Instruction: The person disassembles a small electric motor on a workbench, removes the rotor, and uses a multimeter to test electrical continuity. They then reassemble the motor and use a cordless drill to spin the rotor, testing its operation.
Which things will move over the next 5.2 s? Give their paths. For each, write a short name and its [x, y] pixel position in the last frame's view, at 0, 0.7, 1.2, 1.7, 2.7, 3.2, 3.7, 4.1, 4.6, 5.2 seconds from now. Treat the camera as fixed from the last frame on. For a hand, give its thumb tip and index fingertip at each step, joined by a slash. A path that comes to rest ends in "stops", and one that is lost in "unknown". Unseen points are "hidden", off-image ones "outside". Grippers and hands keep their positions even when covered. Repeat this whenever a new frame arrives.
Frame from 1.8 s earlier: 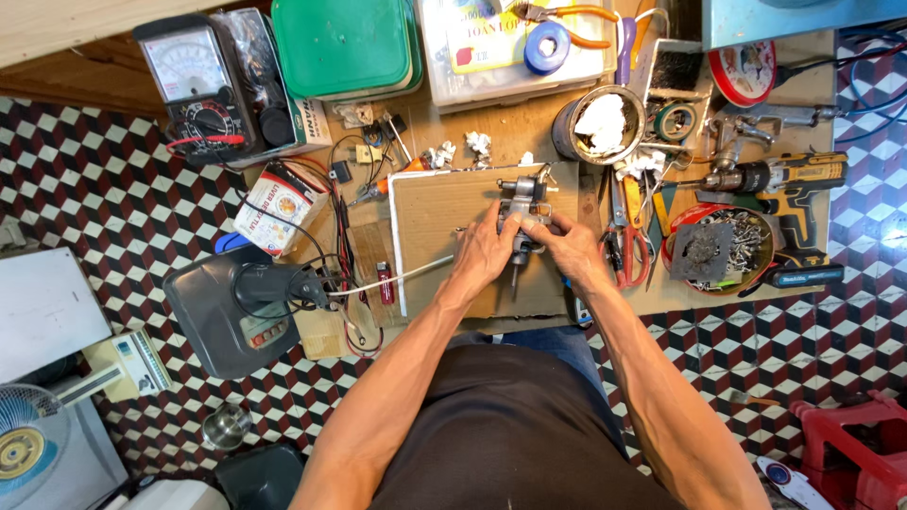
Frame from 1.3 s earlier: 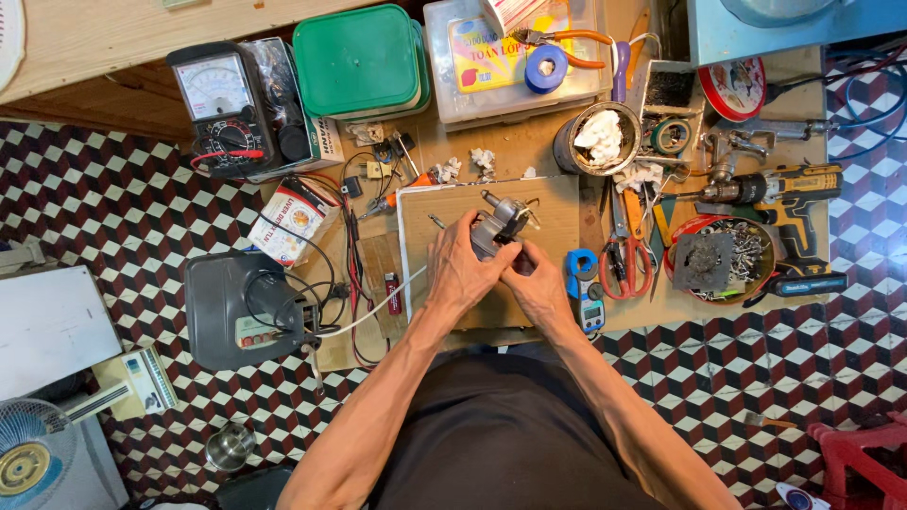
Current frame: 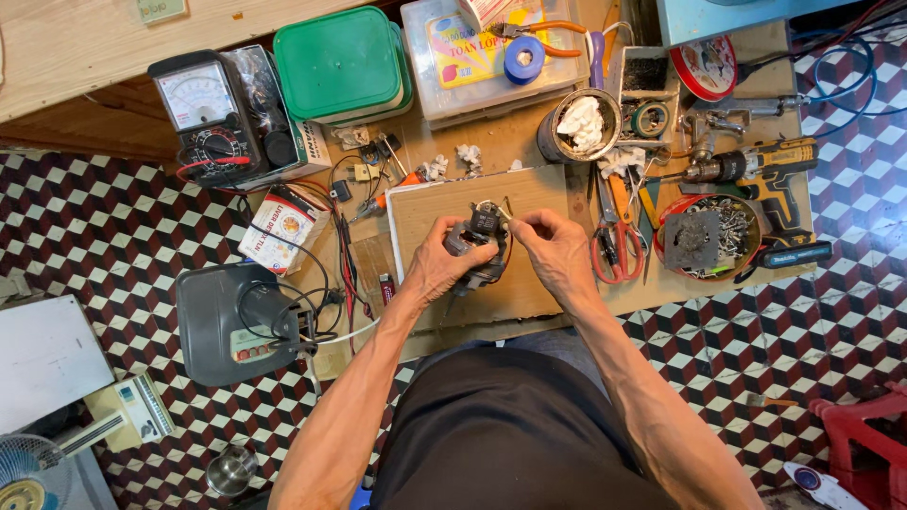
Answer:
small electric fan motor: [479, 241] [470, 242] [475, 247] [463, 239] [449, 231] stops
dark gray fan base with column: [238, 322] [238, 322] [238, 322] [238, 322] [225, 305] [239, 303] [235, 343] [235, 343] [229, 351] [241, 371]
blue plastic stool: [217, 321] [217, 321] [217, 321] [217, 321] [217, 321] [217, 321] [217, 321] [217, 321] [217, 344] [244, 437]
left hand: [492, 252]/[467, 226] [479, 266]/[461, 229] [481, 278]/[456, 221] [461, 262]/[422, 223] [252, 306]/[238, 320] [249, 300]/[240, 315] [180, 400]/[170, 403] [283, 396]/[306, 387] [268, 354]/[294, 353] [307, 436]/[329, 423]
right hand: [514, 222]/[516, 227] [530, 238]/[530, 246] [534, 245]/[529, 250] [527, 237]/[529, 239] [516, 247]/[536, 208] [516, 265]/[530, 229] [392, 317]/[390, 285] [243, 399]/[259, 319] [220, 360]/[234, 318] [204, 355]/[211, 338]

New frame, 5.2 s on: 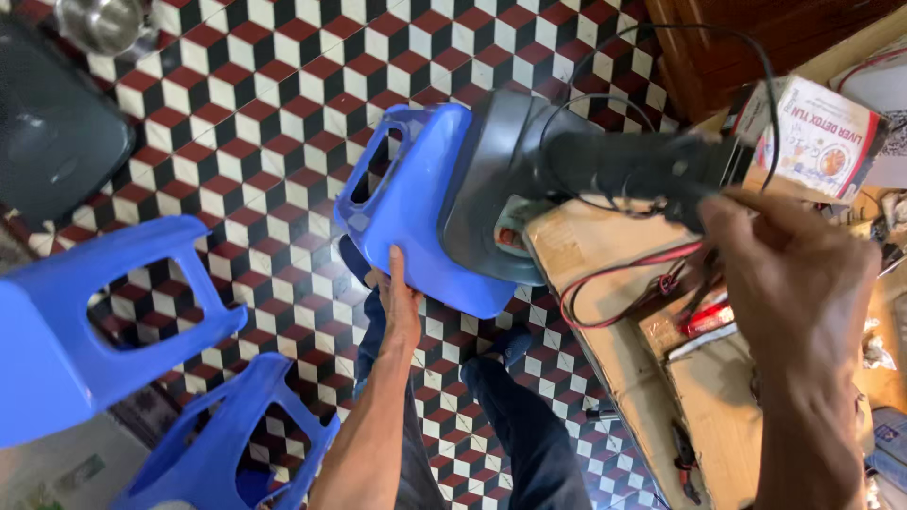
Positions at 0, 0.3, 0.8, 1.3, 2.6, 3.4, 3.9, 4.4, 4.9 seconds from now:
dark gray fan base with column: [546, 177] [513, 175] [540, 190] [562, 180] [533, 347] [587, 388] stops
blue plastic stool: [422, 210] [407, 253] [487, 321] [519, 327] [464, 240] stops
blue clamp meter: [761, 483] [761, 483] [761, 483] [761, 483] [761, 483] [761, 483] [761, 483] [741, 440] outside
left hand: [393, 253]/[384, 244] [364, 300]/[379, 289] [482, 353]/[470, 351] [469, 333]/[463, 348] [491, 360]/[483, 339] [528, 411]/[514, 386] [657, 482]/[654, 443] [698, 423]/[667, 403] [767, 492]/[768, 458]
right hand: [726, 214]/[734, 200] [708, 154]/[703, 148] [678, 183]/[679, 164] [720, 192]/[719, 176] outside/[621, 477] [635, 506]/[648, 462] outside outside outside

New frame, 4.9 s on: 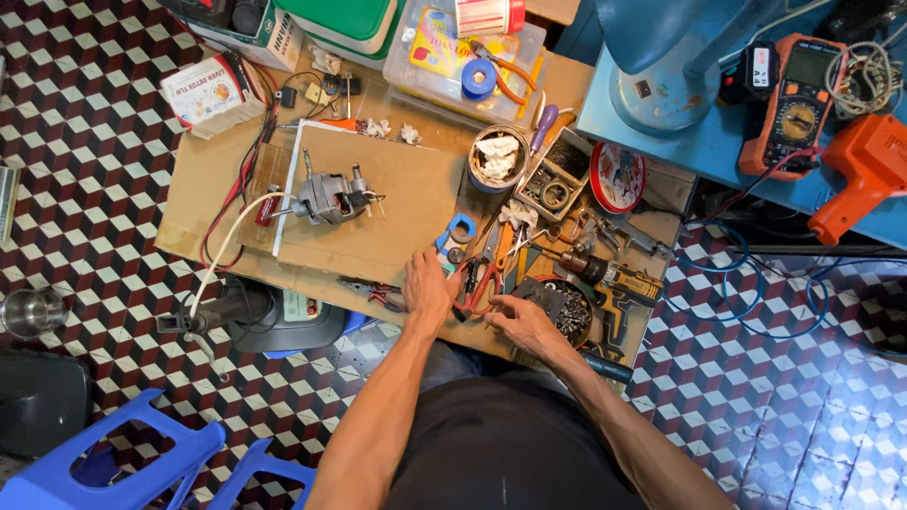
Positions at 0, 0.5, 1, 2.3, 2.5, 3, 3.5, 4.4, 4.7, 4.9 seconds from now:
blue clamp meter: [452, 246] [593, 258] outside hidden hidden hidden hidden hidden hidden hidden
tin can with white tissue: [497, 159] [497, 159] [497, 159] [497, 159] [497, 159] [497, 159] [523, 146] [443, 118] stops
red-handled scissors: [478, 280] [478, 280] [478, 280] [478, 280] [478, 280] [478, 280] [495, 259] [508, 258] [517, 274] [516, 273]
left hand: [459, 273]/[430, 249] [573, 304]/[563, 254] [576, 307]/[578, 276] [420, 173]/[415, 129] [422, 181]/[414, 139] [431, 190]/[424, 145] [533, 184]/[539, 104] [374, 117]/[359, 95] [425, 306]/[425, 290] [467, 318]/[465, 303]
right hand: [487, 314]/[491, 301] [560, 280]/[558, 268] outside [440, 297]/[438, 268] [435, 301]/[429, 274] [451, 308]/[443, 276] [476, 297]/[487, 270] [481, 297]/[480, 273] [532, 289]/[529, 274] [539, 298]/[541, 284]

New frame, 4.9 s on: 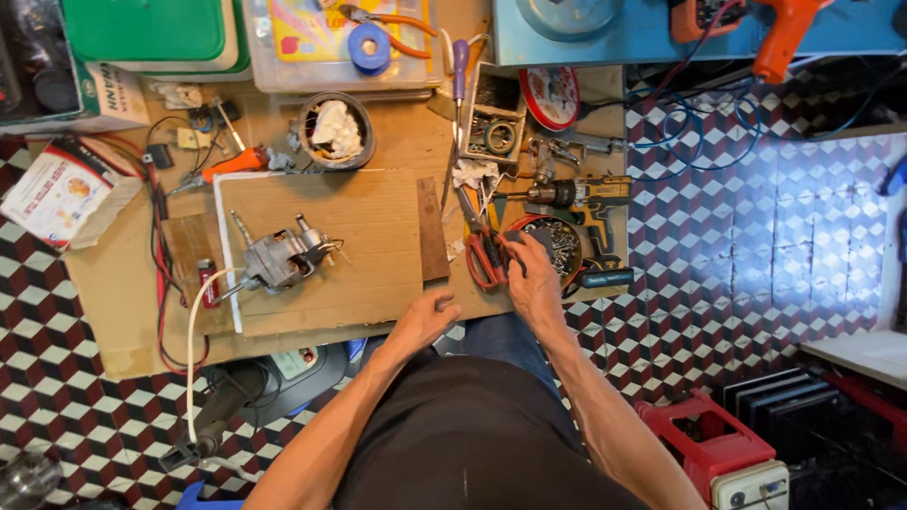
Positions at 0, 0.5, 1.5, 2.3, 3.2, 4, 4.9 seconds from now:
round red tin of screws: [547, 249] [537, 254] [317, 205] stops
metal spray gun with blue hose: [570, 146] [570, 146] [570, 146] [616, 142] [776, 360] outside outside
left hand: [456, 307]/[447, 290] [496, 283]/[478, 250] [490, 286]/[474, 264] [536, 301]/[521, 283] [667, 384]/[658, 369] outside outside
right hand: [515, 263]/[511, 247] [544, 288]/[533, 287] [619, 166]/[614, 168] [628, 172]/[631, 150] [753, 384]/[746, 384] outside outside

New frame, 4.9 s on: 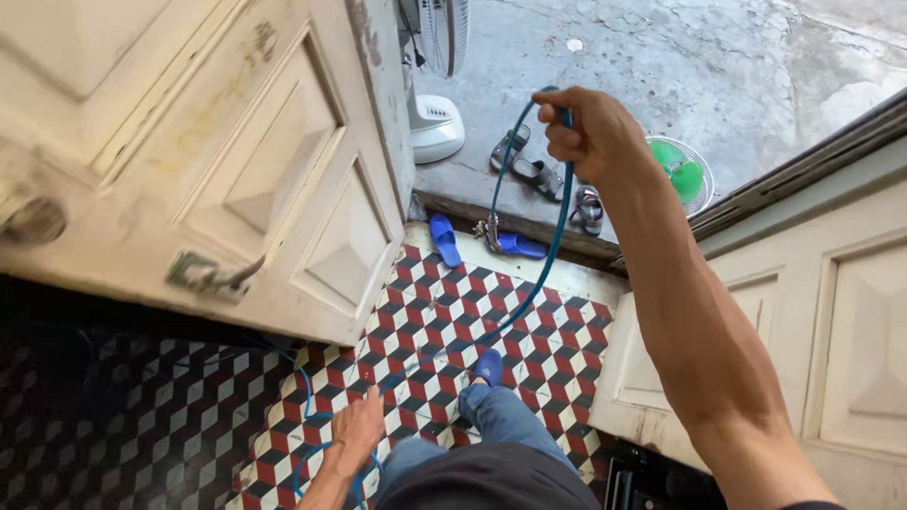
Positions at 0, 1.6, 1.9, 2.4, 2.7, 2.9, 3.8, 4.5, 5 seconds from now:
metal spray gun with blue hose: [489, 232] [408, 252] hidden hidden hidden hidden hidden hidden hidden
left hand: [383, 400]/[373, 397] [184, 399]/[205, 348] outside outside outside outside unknown
right hand: [555, 96]/[541, 100] [233, 415]/[193, 399] [212, 461]/[181, 458] outside outside outside unknown

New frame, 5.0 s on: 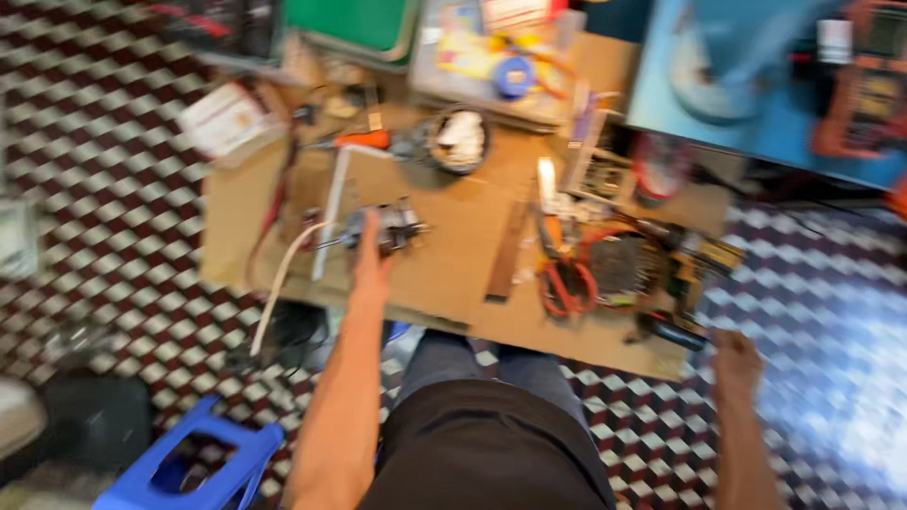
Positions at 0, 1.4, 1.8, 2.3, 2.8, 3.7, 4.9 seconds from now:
small electric fan motor: [385, 227] [436, 260] [406, 272] [392, 273] [412, 259] [423, 232] [421, 234]
yellow and black cordless drill: [694, 266] [694, 261] [695, 262] [702, 263] [708, 265] [587, 254] [541, 260]
left hand: [365, 220]/[366, 215] [401, 257]/[415, 249] [372, 265]/[401, 254] [357, 272]/[398, 260] [377, 257]/[400, 250] [396, 221]/[407, 228] [390, 218]/[407, 225]
right hand: [714, 318]/[719, 328] [670, 287]/[683, 286] [669, 288]/[687, 288] [673, 289]/[691, 291] [683, 297]/[697, 299] [577, 276]/[561, 270] [530, 275]/[518, 271]

